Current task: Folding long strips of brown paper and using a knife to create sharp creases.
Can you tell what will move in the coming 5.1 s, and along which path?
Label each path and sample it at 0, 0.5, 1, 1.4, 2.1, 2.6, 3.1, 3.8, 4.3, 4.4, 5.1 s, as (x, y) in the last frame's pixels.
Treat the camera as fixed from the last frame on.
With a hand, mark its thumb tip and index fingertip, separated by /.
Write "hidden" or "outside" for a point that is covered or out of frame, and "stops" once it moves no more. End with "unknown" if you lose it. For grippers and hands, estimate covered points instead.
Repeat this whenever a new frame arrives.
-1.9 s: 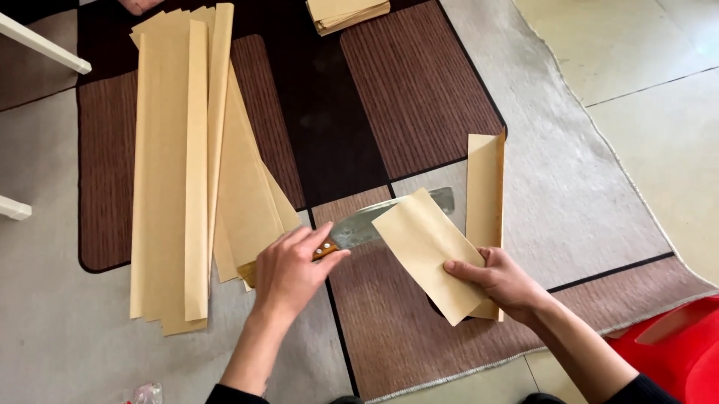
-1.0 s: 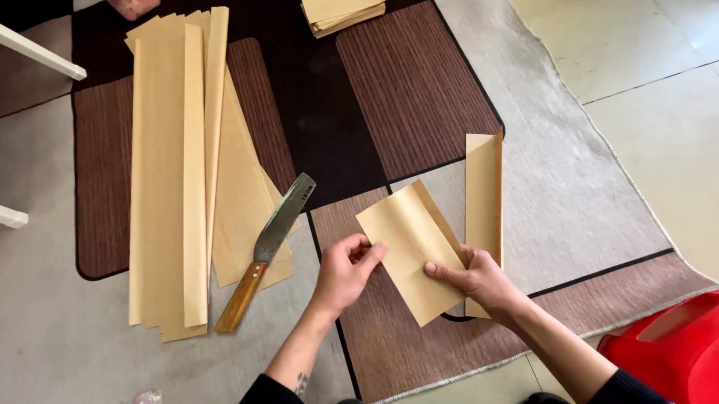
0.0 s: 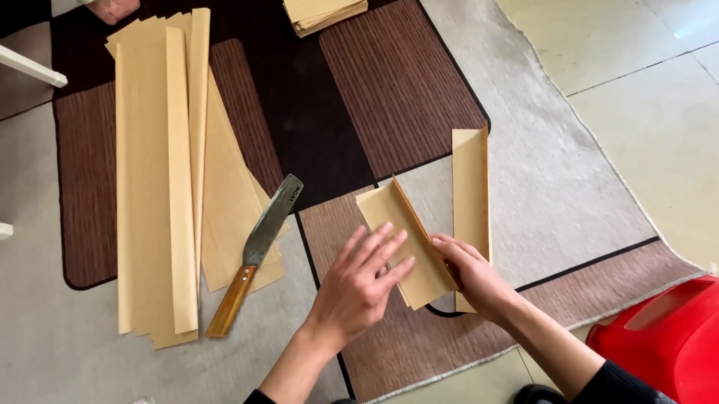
short folded brown paper: (407, 242) (392, 242) (567, 118) (556, 141) stops
medium brown paper strip: (472, 211) (472, 211) (472, 211) (466, 221) (381, 251) (362, 239) (361, 227) (373, 248) (373, 252) (363, 247) (399, 262)
left hand: (389, 268)/(410, 253) (393, 249)/(386, 263) (343, 255)/(346, 250) (343, 262)/(346, 258) (335, 222)/(341, 228) (309, 240)/(300, 231) (315, 229)/(310, 192) (331, 246)/(328, 216) (351, 255)/(319, 233) (347, 251)/(307, 241) (356, 276)/(371, 237)
right hand: (442, 242)/(421, 243) (425, 259)/(428, 262) (567, 155)/(602, 142) (464, 230)/(490, 220) (416, 262)/(416, 246) (449, 248)/(445, 256) (441, 240)/(441, 257) (436, 245)/(437, 264) (437, 250)/(438, 268) (440, 250)/(439, 266) (436, 256)/(430, 275)

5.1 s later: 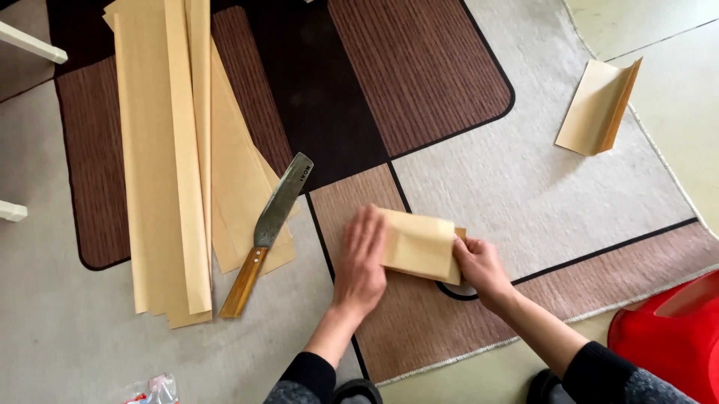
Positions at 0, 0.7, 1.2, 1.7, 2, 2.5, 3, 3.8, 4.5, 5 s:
left hand: (371, 255)/(386, 216) (379, 257)/(376, 225) (374, 257)/(373, 226) (374, 258)/(373, 227) (374, 259)/(373, 227) (373, 260)/(374, 229) (374, 258)/(375, 227) (366, 233)/(373, 215) (368, 268)/(378, 224) (369, 251)/(377, 218)
right hand: (454, 234)/(447, 254) (447, 245)/(449, 256) stops

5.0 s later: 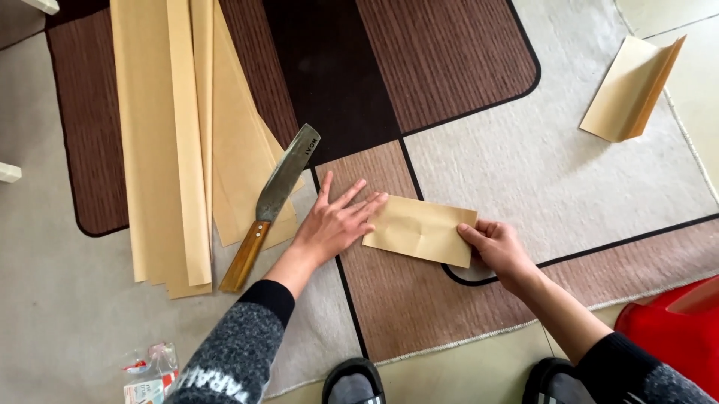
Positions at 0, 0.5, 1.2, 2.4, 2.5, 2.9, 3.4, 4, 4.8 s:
knife with wooden handle: (268, 209) (268, 209) (268, 209) (273, 198) (292, 198) (331, 202) (327, 200) (328, 201) (343, 197)
medium brown paper strip: (419, 230) (421, 214) (421, 247) (481, 191) (480, 193) (491, 186) (491, 185) (488, 186) (472, 193)
left hand: (376, 228)/(386, 195) (390, 211)/(365, 169) (384, 207)/(387, 213) (285, 219)/(264, 213) (302, 219)/(283, 211) (326, 227)/(313, 208) (326, 225)/(310, 207) (327, 226)/(311, 207) (337, 223)/(323, 203)
right hand: (462, 226)/(460, 237) (466, 211)/(461, 215) (434, 261)/(442, 267) (497, 207)/(501, 214) (501, 206)/(506, 211) (507, 200)/(511, 203) (508, 202)/(511, 204) (505, 203)/(509, 205) (482, 210)/(488, 215)

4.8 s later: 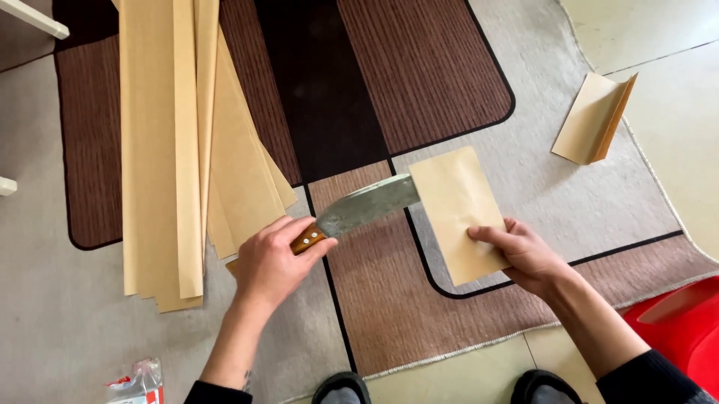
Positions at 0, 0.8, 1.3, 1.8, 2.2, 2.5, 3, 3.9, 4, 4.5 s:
knife with wooden handle: (339, 218) (357, 215) (358, 220) (338, 216) (274, 216) (285, 228) (274, 255) stops
medium brown paper strip: (461, 214) (434, 232) (433, 241) (427, 243) (435, 235) (429, 232) (401, 217) (417, 229) (410, 231) (558, 127)
left hand: (332, 243)/(318, 224) (348, 235)/(334, 210) (351, 242)/(338, 217) (331, 234)/(318, 209) (283, 238)/(259, 227) (319, 238)/(291, 219) (357, 217)/(362, 227) (407, 231)/(392, 229) (400, 231)/(393, 249) (369, 218)/(368, 199)
right hand: (471, 231)/(477, 236) (446, 246)/(455, 251) (445, 256)/(453, 259) (444, 260)/(453, 263) (442, 259)/(454, 262) (431, 255)/(443, 258) (453, 226)/(445, 236) (439, 224)/(442, 230) (436, 238)/(437, 238) (560, 166)/(563, 180)

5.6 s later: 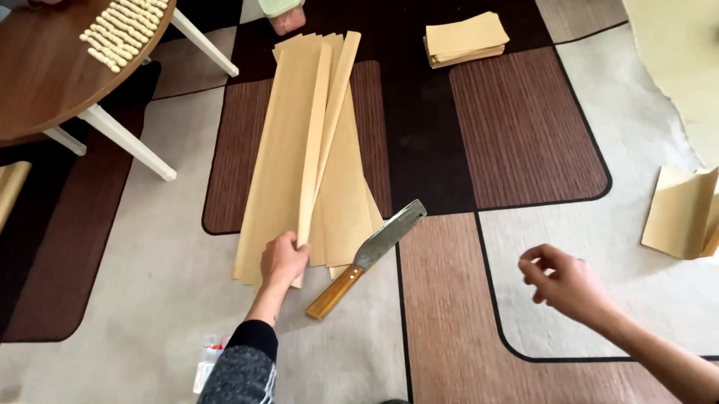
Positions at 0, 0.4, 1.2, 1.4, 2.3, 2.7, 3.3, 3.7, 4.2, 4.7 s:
long brown paper strip: (306, 163) (403, 167) (486, 224) (464, 221) (422, 224) (474, 254) (507, 272) (550, 260) (553, 282) (553, 285)
left hand: (305, 247)/(299, 252) (453, 215)/(453, 238) (336, 159)/(350, 157) (314, 164)/(336, 165) (325, 202)/(318, 173) (377, 215)/(378, 208) (404, 244)/(402, 257) (490, 264)/(502, 222) (509, 325)/(512, 281) (512, 316)/(517, 286)
right hand: (521, 266)/(523, 264) (462, 278)/(466, 217) (679, 285)/(645, 302) (661, 287)/(639, 304) (584, 305)/(579, 318) (508, 281)/(529, 237) (484, 288)/(484, 260) (440, 314)/(437, 283) (568, 331)/(576, 320) (636, 296)/(618, 309)

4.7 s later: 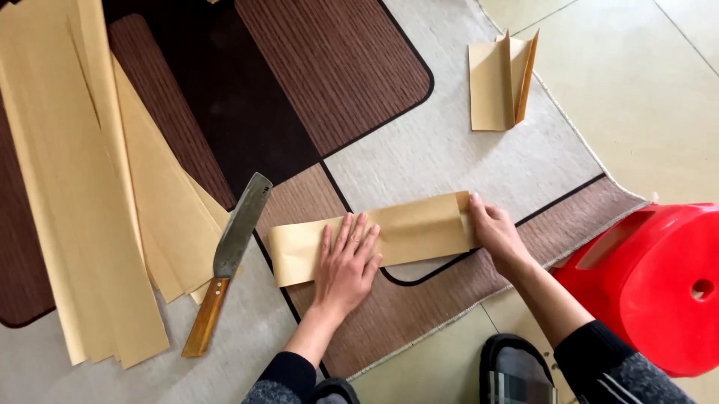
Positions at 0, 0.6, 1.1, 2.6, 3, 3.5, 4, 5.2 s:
long brown paper strip: (376, 236) (378, 239) (380, 241) (391, 229) stops
left hand: (381, 257)/(378, 227) (388, 256)/(385, 225) (390, 258)/(387, 228) (318, 257)/(314, 228) (320, 257)/(314, 228) (324, 260)/(315, 233) unknown
right hand: (472, 195)/(466, 208) (453, 215)/(455, 229) (454, 214)/(453, 229) (486, 199)/(486, 214) stops

